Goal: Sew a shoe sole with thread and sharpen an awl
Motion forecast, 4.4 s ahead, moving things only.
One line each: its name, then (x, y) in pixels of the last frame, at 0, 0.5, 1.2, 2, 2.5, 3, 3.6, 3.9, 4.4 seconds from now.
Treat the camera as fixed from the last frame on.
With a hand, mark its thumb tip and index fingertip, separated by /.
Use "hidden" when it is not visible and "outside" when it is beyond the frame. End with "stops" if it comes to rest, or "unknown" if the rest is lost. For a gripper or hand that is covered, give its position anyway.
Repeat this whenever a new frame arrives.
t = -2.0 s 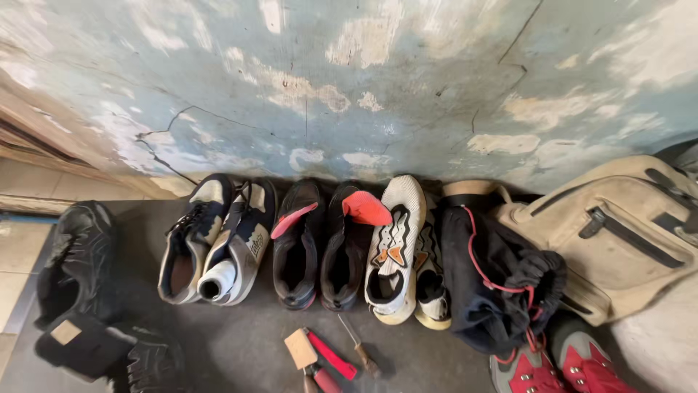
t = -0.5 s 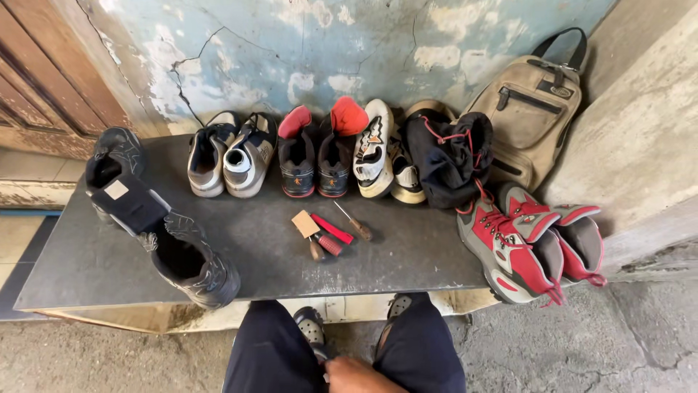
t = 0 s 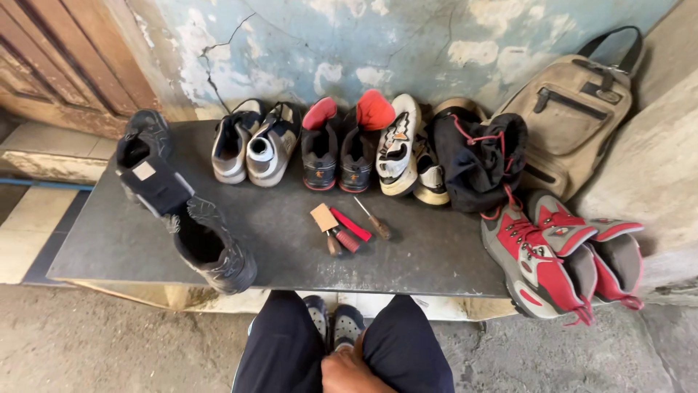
white thread spool: (260, 148) (260, 148) (260, 148) (260, 148) (252, 125) (256, 135) (294, 229) (304, 230) (308, 224)
right hand: (328, 365)/(345, 350) (333, 381)/(337, 377) (343, 345)/(341, 342) unknown

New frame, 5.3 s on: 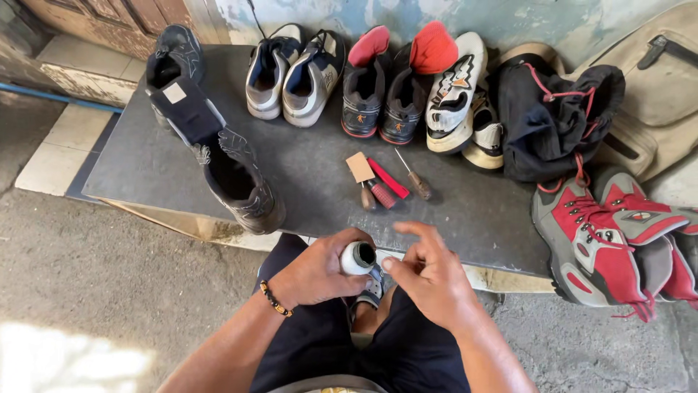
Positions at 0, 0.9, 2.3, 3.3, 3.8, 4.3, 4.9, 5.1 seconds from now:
white thread spool: (358, 258) (292, 191) hidden (247, 180) stops
navy, grey and white sneaker: (313, 79) (313, 79) (316, 71) (305, 53) (352, 169) (379, 311) stops
left hand: (369, 281)/(372, 253) (296, 177)/(293, 165) (306, 112)/(299, 93) (301, 91)/(286, 91) (333, 240)/(306, 248) (364, 376)/(345, 371) (364, 338)/(356, 328) (372, 318)/(360, 289)
right hand: (392, 259)/(402, 241) (439, 308)/(459, 323) unknown

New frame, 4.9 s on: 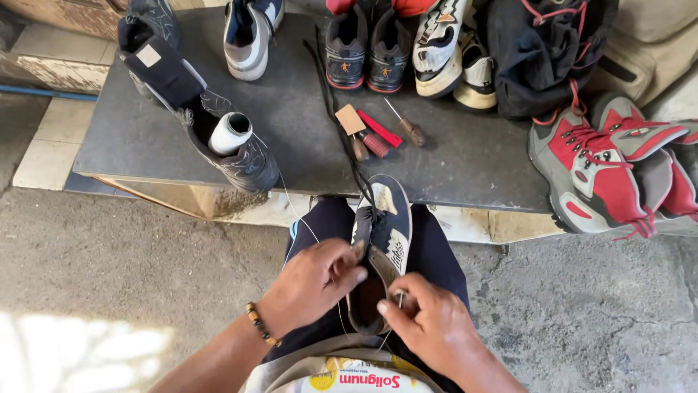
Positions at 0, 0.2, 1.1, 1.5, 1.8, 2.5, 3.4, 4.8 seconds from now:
navy, grey and white sneaker: (380, 251) (379, 250) (380, 248) (375, 248) (377, 247) (380, 248) (374, 252) (360, 248)
pink insole: hidden hidden hidden hidden hidden hidden (319, 105) (298, 103)
left hand: (365, 277)/(356, 269) (371, 259)/(357, 234) (374, 236)/(373, 231) (363, 203)/(356, 185) (374, 273)/(376, 266) (382, 273)/(374, 273) (301, 128)/(307, 120) (345, 224)/(333, 222)
right hand: (382, 308)/(391, 296) (370, 288)/(393, 260) (401, 272)/(406, 263) (403, 271)/(408, 268) (408, 271)/(415, 271) (413, 270)/(415, 266) (402, 271)/(408, 269) (404, 285)/(388, 264)

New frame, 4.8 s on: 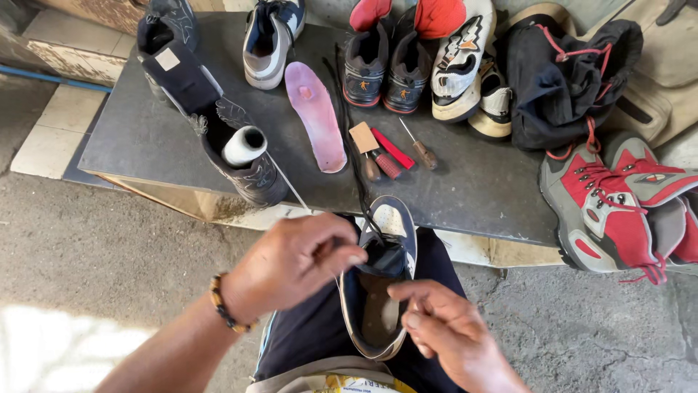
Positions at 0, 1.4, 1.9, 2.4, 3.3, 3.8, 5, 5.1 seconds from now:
left hand: (361, 256)/(347, 252) (256, 174)/(226, 131) (152, 76)/(149, 76) (128, 59)/(136, 58) (357, 245)/(385, 201) (377, 267)/(387, 265) (317, 220)/(333, 213) (318, 224)/(332, 215)
right hand: (411, 317)/(396, 294) (398, 330)/(408, 363) (475, 279)/(473, 282) (505, 293)/(501, 277) (409, 278)/(431, 294) (407, 291)/(412, 311) (439, 278)/(429, 262) (440, 266)/(432, 250)

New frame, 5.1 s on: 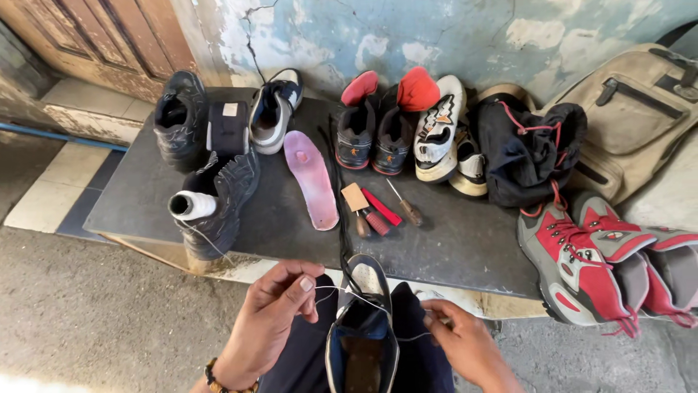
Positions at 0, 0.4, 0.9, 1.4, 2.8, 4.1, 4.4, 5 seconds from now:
navy, grey and white sneaker: (363, 327) (365, 319) (362, 320) (367, 332) (368, 349) (372, 358) stops
wooden-handled awl: (407, 205) (406, 208) (437, 230) (410, 302) (416, 314) (435, 348) (456, 328) (431, 344)
left hand: (312, 285)/(325, 276) (382, 376)/(387, 372) (395, 387)/(374, 363) (389, 387)/(386, 379) (391, 382)/(395, 351) (349, 350)/(361, 342) (268, 283)/(276, 278) (357, 362)/(377, 343)
right hand: (429, 322)/(421, 306) (408, 221)/(410, 206) (432, 241)/(430, 236) (404, 320)/(395, 300) (405, 324)/(402, 321) (407, 363)/(400, 362) (427, 334)/(423, 337) (404, 358)/(397, 355)

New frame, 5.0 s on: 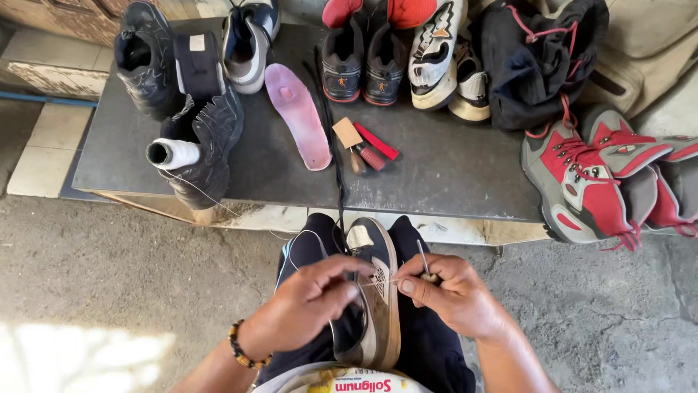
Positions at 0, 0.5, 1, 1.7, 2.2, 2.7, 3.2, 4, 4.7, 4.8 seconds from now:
wooden-handled awl: (428, 272) (406, 279) (401, 283) (401, 278) (415, 288) (413, 298) (418, 292) (405, 293) (407, 272) (421, 273)
left hand: (355, 293)/(374, 275) (349, 290)/(357, 288) (354, 310)/(359, 314) (360, 321)/(366, 311) (364, 339)/(371, 324) (362, 343)/(369, 329) (343, 317)/(358, 307) (320, 254)/(343, 218) (311, 281)/(330, 276) (337, 310)/(351, 323)
right hand: (401, 287)/(395, 285) (387, 288)/(383, 281) (373, 308)/(387, 287) (379, 298)/(389, 287) (400, 297)/(397, 291) (402, 304)/(397, 294) (398, 296)/(396, 278) (381, 317)/(385, 286) (403, 283)/(396, 271) (416, 282)/(399, 272)

